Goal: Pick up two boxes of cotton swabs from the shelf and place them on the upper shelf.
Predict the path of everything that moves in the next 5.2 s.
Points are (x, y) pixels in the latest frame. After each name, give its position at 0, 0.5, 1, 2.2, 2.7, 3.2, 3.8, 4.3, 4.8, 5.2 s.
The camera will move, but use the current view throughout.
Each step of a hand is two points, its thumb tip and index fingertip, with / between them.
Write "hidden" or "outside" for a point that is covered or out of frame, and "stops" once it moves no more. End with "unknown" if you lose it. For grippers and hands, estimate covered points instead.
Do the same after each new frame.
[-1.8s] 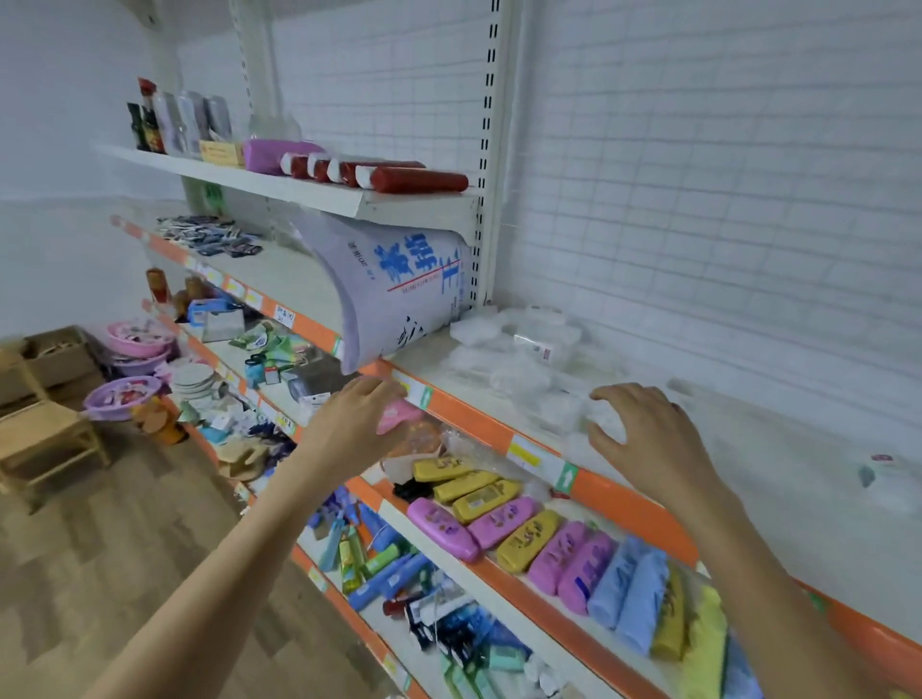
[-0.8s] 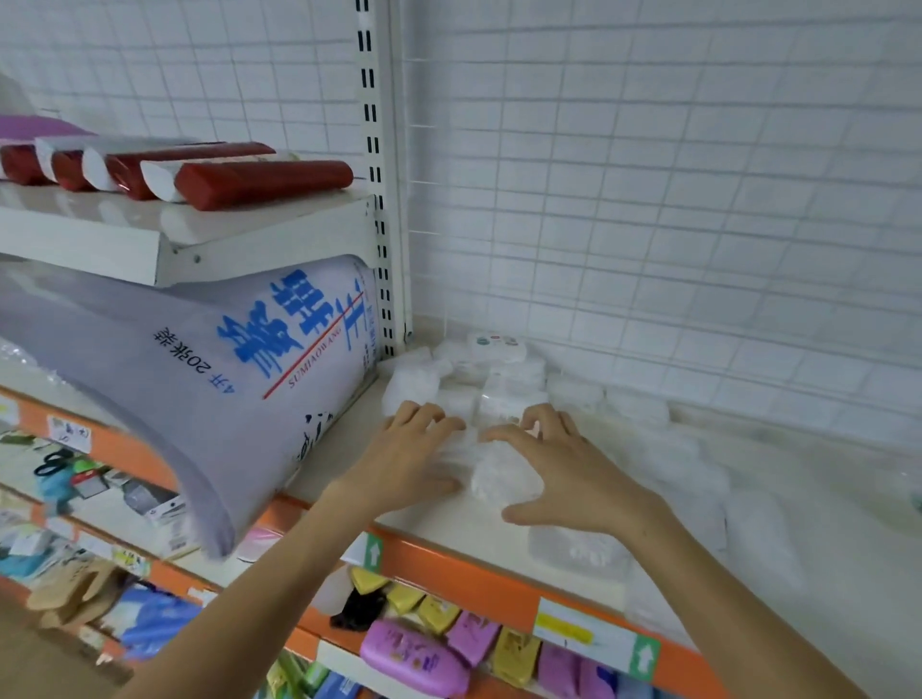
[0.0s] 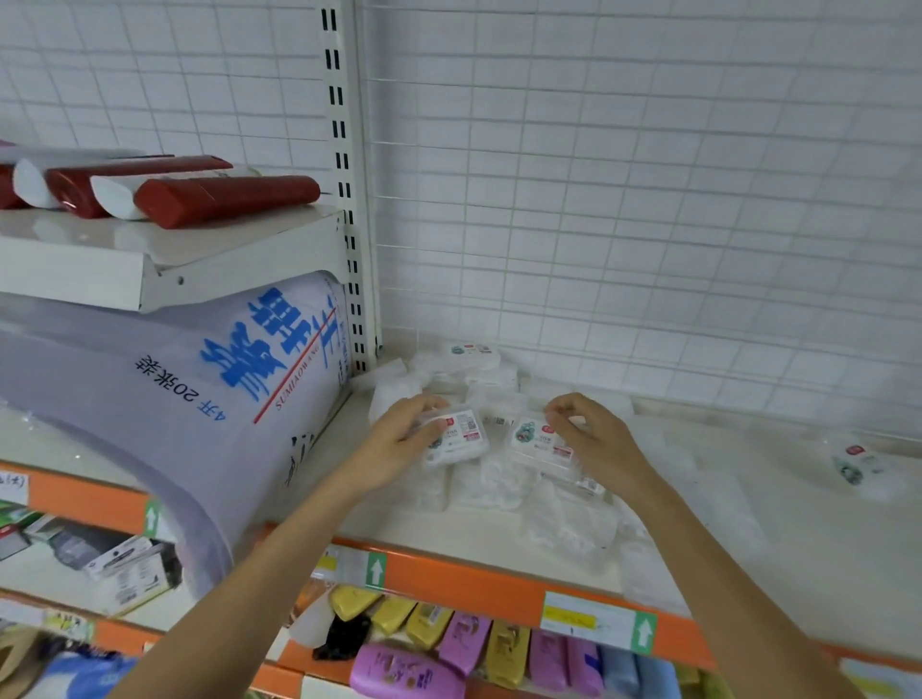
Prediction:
clear box of cotton swabs: (454, 437) (443, 441) (489, 446) outside outside outside outside outside outside outside
clear box of cotton swabs: (545, 445) (540, 441) (671, 500) hidden outside outside outside outside outside outside
left hand: (446, 424)/(451, 404) (432, 472)/(428, 409) (481, 484)/(481, 413) outside outside outside outside outside outside outside
right hand: (547, 413)/(542, 413) (533, 470)/(543, 409) (663, 538)/(677, 464) unknown

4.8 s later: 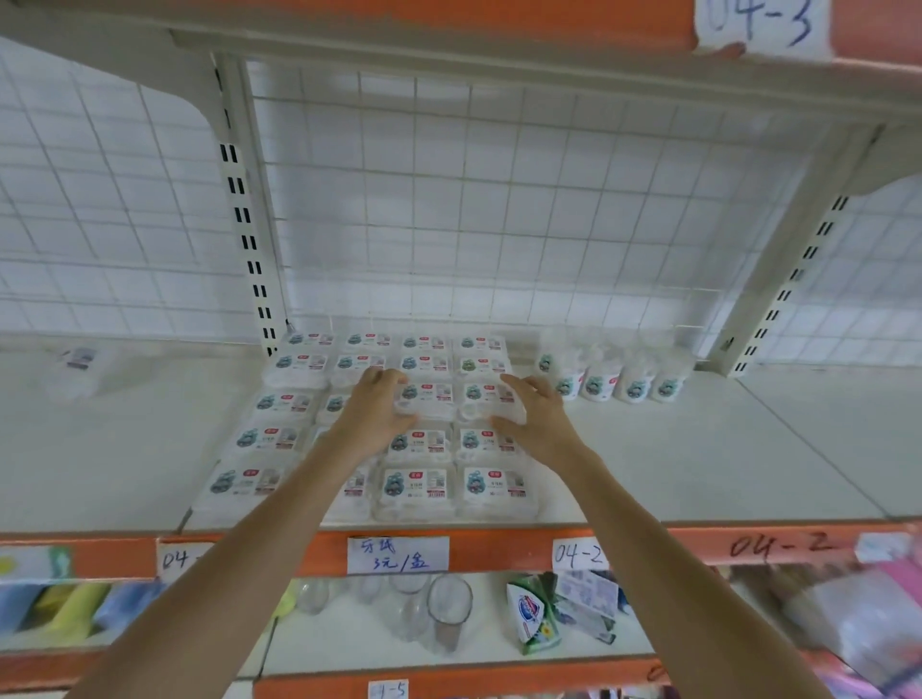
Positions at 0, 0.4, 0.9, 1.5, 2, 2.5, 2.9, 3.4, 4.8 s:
left hand: (420, 413)/(406, 374) (363, 518)/(357, 492) outside unknown
right hand: (492, 418)/(503, 374) (540, 518)/(543, 480) outside outside outside outside outside outside outside

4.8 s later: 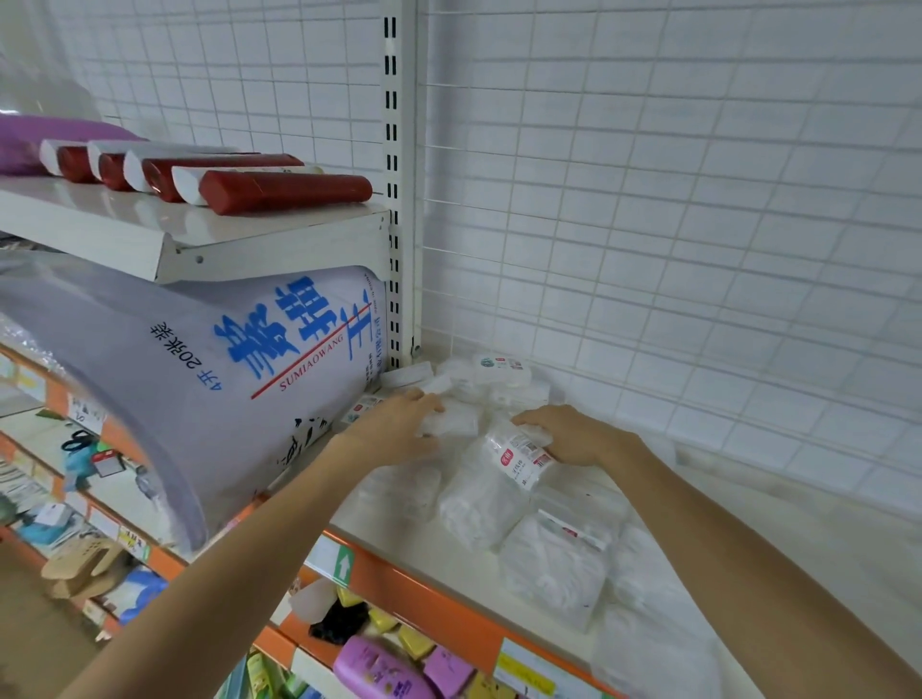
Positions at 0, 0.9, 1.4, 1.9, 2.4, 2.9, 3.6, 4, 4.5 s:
clear box of cotton swabs: (451, 419) (448, 413) (476, 393) outside hidden hidden outside outside outside
clear box of cotton swabs: (519, 431) (521, 431) (605, 420) outside hidden hidden outside outside outside
left hand: (433, 434)/(438, 407) (442, 439)/(433, 389) (455, 419)/(460, 358) outside/(855, 656) unknown
right hand: (533, 448)/(508, 430) (527, 436)/(530, 423) (601, 448)/(622, 394) outside unknown

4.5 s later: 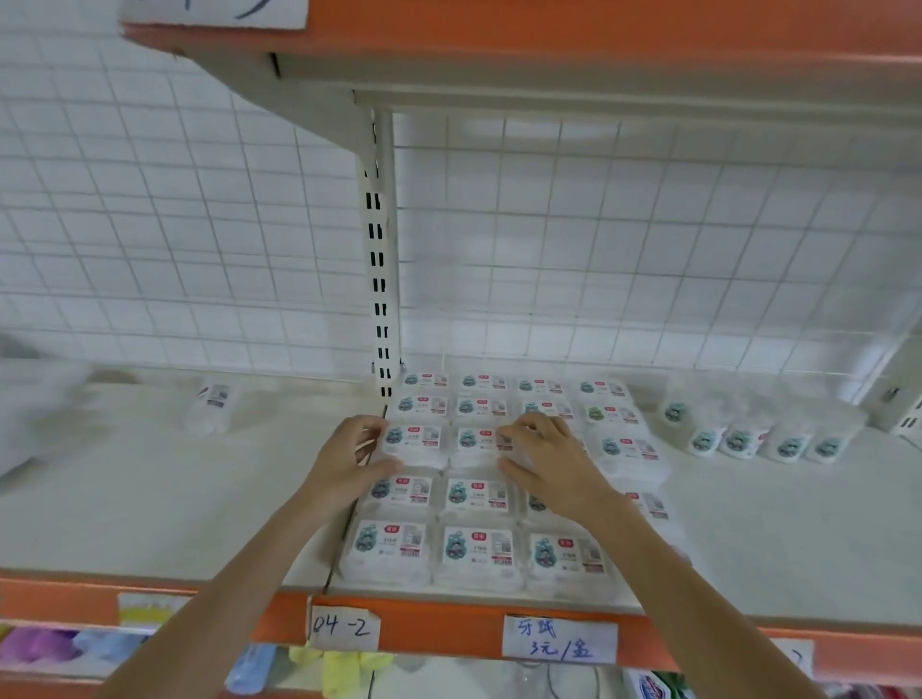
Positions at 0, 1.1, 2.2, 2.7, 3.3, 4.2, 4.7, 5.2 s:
left hand: (399, 468)/(387, 431) (406, 455)/(398, 427) outside unknown
right hand: (498, 458)/(498, 430) (577, 464)/(628, 428) outside outside outside outside outside outside

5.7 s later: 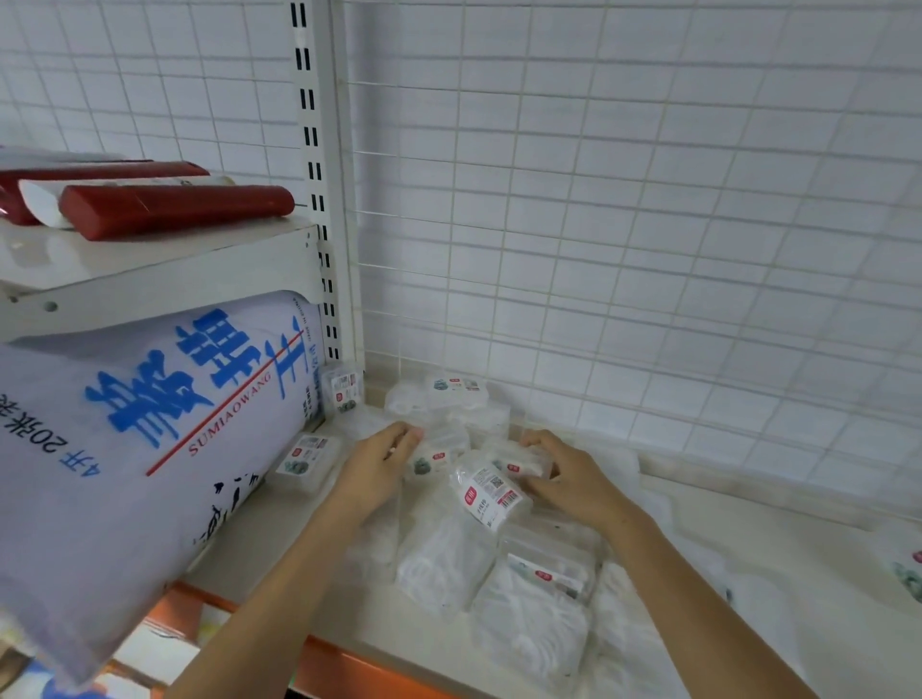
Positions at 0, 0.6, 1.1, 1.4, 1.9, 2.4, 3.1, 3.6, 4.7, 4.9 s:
clear box of cotton swabs: (435, 454) (438, 450) (432, 451) (441, 418) outside hidden hidden outside outside outside
clear box of cotton swabs: (517, 460) (522, 461) (526, 457) (629, 458) outside hidden hidden hidden outside outside
left hand: (419, 429)/(424, 438) (441, 480)/(419, 426) (442, 474)/(414, 428) (426, 454)/(431, 386) outside/(754, 666) unknown
right hand: (513, 477)/(513, 444) (528, 490)/(528, 435) (531, 485)/(533, 425) (629, 495)/(642, 421) outside unknown

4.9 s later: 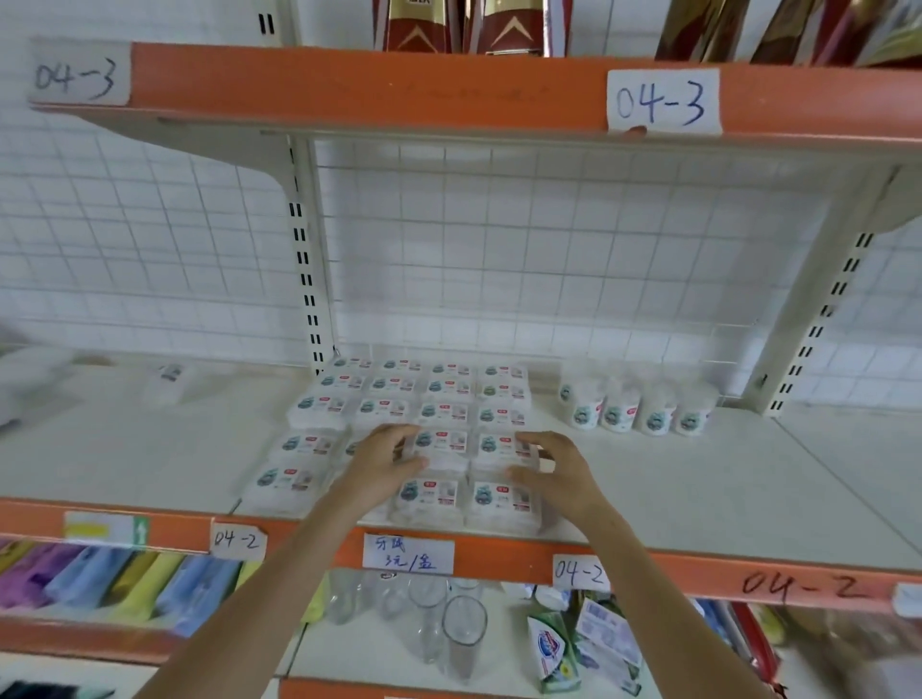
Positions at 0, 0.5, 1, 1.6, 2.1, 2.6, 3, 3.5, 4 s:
left hand: (426, 457)/(419, 422) (358, 525)/(356, 496) outside unknown
right hand: (509, 474)/(516, 437) (550, 563)/(549, 533) outside outside outside outside outside outside outside

